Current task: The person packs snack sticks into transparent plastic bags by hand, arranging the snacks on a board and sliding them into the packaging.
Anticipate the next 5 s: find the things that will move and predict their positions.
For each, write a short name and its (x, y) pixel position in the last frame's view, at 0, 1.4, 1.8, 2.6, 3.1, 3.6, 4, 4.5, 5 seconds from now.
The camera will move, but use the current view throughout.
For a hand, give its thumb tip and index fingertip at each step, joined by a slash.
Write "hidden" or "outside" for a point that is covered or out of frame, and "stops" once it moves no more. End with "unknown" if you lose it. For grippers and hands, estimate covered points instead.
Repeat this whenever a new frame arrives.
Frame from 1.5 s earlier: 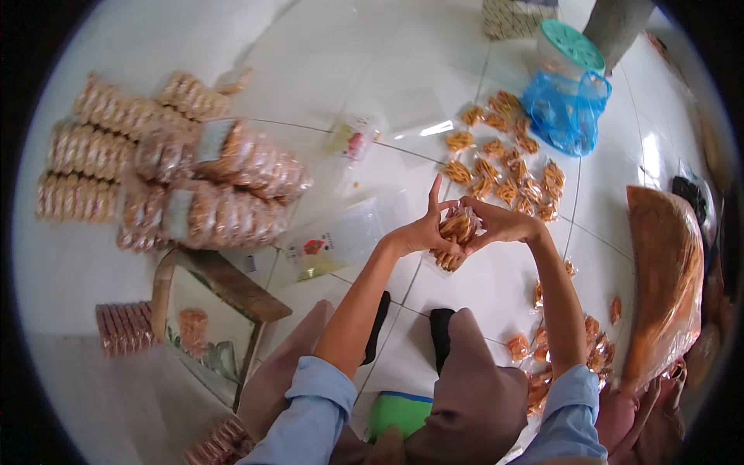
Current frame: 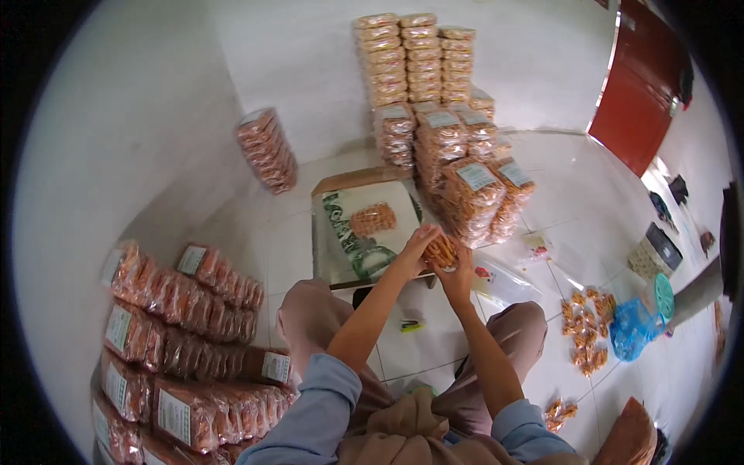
bunch of snack stick packets: (439, 251) (385, 259) (384, 252) (369, 237) (363, 230) stops
left hand: (439, 229)/(439, 227) (374, 256)/(361, 241) (362, 231)/(355, 232) (371, 231)/(355, 227) (364, 231)/(350, 226) (367, 234)/(347, 228) (484, 230)/(468, 207) (594, 280)/(597, 279) (562, 365)/(561, 366)
right hand: (432, 262)/(449, 237) (379, 264)/(394, 255) (379, 252)/(389, 250) (371, 251)/(378, 232) (372, 243)/(369, 224) (391, 261)/(388, 239) (516, 259)/(515, 249) (628, 349)/(627, 343) (549, 405)/(562, 401)

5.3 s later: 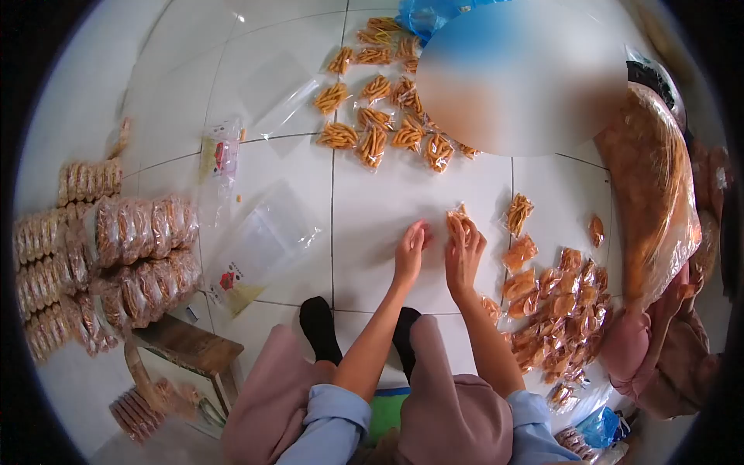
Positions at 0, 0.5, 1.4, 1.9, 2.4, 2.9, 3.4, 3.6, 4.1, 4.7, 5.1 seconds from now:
bunch of snack stick packets: (458, 223) (398, 216) (383, 229) (357, 229) (316, 243) (275, 278) (279, 252) (221, 288) (140, 457) (133, 460) outside
small snack stick packet: (518, 213) (518, 213) (402, 226) hidden hidden hidden hidden hidden hidden hidden hidden
small snack stick packet: (372, 146) (372, 146) (372, 146) (372, 146) (371, 186) (351, 208) (343, 188) (259, 228) (132, 433) hidden hidden
left hand: (421, 228)/(425, 220) (413, 209)/(399, 194) (381, 210)/(398, 198) (356, 221)/(359, 196) (306, 230)/(299, 217) (264, 269)/(262, 249) (267, 237)/(263, 221) (211, 281)/(191, 248) unknown
right hand: (456, 241)/(459, 218) (488, 222)/(497, 208) (399, 217)/(396, 204) (375, 197)/(370, 177) (372, 202)/(358, 187) (355, 238)/(352, 223) (335, 199)/(336, 182) (247, 239)/(252, 219) (120, 455)/(124, 424) (140, 463)/(114, 434) outside

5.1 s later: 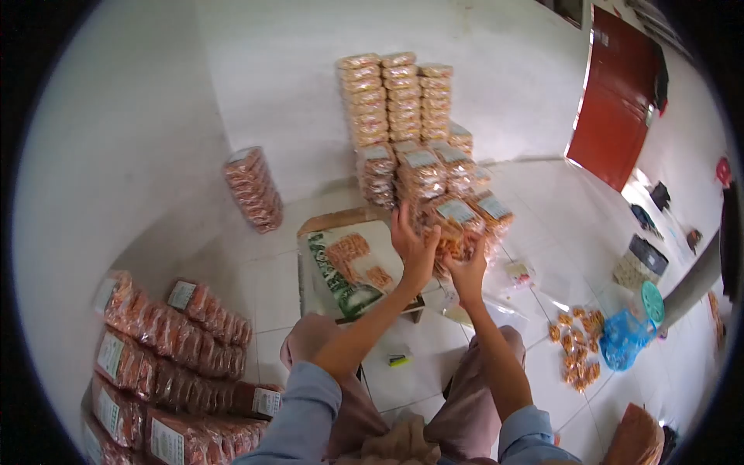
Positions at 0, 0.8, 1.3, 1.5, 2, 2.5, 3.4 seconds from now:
bunch of snack stick packets: (453, 249) (383, 266) (378, 282) (392, 285) (434, 300) (388, 296) (379, 274)
left hand: (440, 228)/(403, 204) (385, 251)/(378, 241) (383, 271)/(374, 262) (377, 272)/(371, 264) (376, 297)/(373, 276) (376, 279)/(377, 269) (370, 274)/(371, 261)
right hand: (444, 250)/(464, 234) (373, 281)/(392, 251) (374, 298)/(384, 266) (383, 299)/(397, 272) (424, 304)/(443, 295) (384, 301)/(391, 293) (377, 277)/(380, 275)

